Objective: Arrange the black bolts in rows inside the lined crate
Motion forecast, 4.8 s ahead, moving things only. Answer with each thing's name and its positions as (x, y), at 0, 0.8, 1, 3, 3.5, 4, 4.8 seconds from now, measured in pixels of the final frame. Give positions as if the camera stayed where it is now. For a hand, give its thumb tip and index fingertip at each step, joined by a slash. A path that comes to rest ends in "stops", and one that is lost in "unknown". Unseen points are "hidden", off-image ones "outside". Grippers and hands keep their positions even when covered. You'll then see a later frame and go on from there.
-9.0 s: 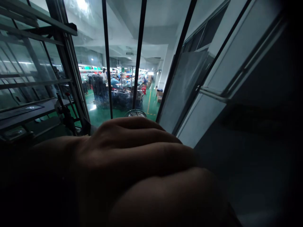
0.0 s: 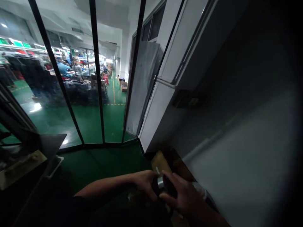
glass tea bottle with dark collar: (143, 194) (151, 195) (153, 200) hidden hidden outside outside
black bottle cap with silver band: (162, 184) (161, 190) (162, 198) outside outside outside hidden
left hand: (156, 207)/(161, 189) (157, 209)/(161, 189) (157, 217)/(164, 199) unknown
right hand: (160, 194)/(159, 173) (160, 194)/(156, 176) (160, 212)/(160, 188) outside outside unknown

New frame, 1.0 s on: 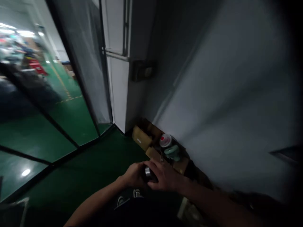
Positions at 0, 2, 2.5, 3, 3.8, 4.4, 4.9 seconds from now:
glass tea bottle with dark collar: (143, 178) hidden hidden (257, 170) (274, 185) (289, 197) (295, 191)
black bottle cap with silver band: (149, 172) (217, 172) (267, 175) (280, 168) outside outside outside
right hand: (151, 184)/(145, 165) (221, 182)/(212, 169) (253, 172)/(263, 164) (293, 186)/(267, 167) (298, 183)/outside outside outside

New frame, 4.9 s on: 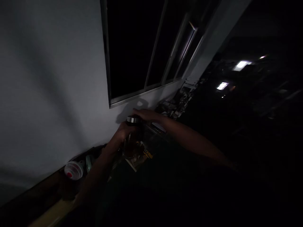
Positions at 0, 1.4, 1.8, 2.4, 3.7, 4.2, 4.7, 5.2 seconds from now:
glass tea bottle with dark collar: (131, 139) hidden hidden (123, 158) (113, 162) (115, 172) (114, 163) (115, 154)
black bottle cap with silver band: (133, 120) (124, 161) (127, 163) (125, 149) hidden hidden (109, 150) (110, 140)
right hand: (131, 110)/(134, 121) (127, 172)/(122, 154) (134, 170)/(125, 168) (120, 152)/(127, 147) unknown

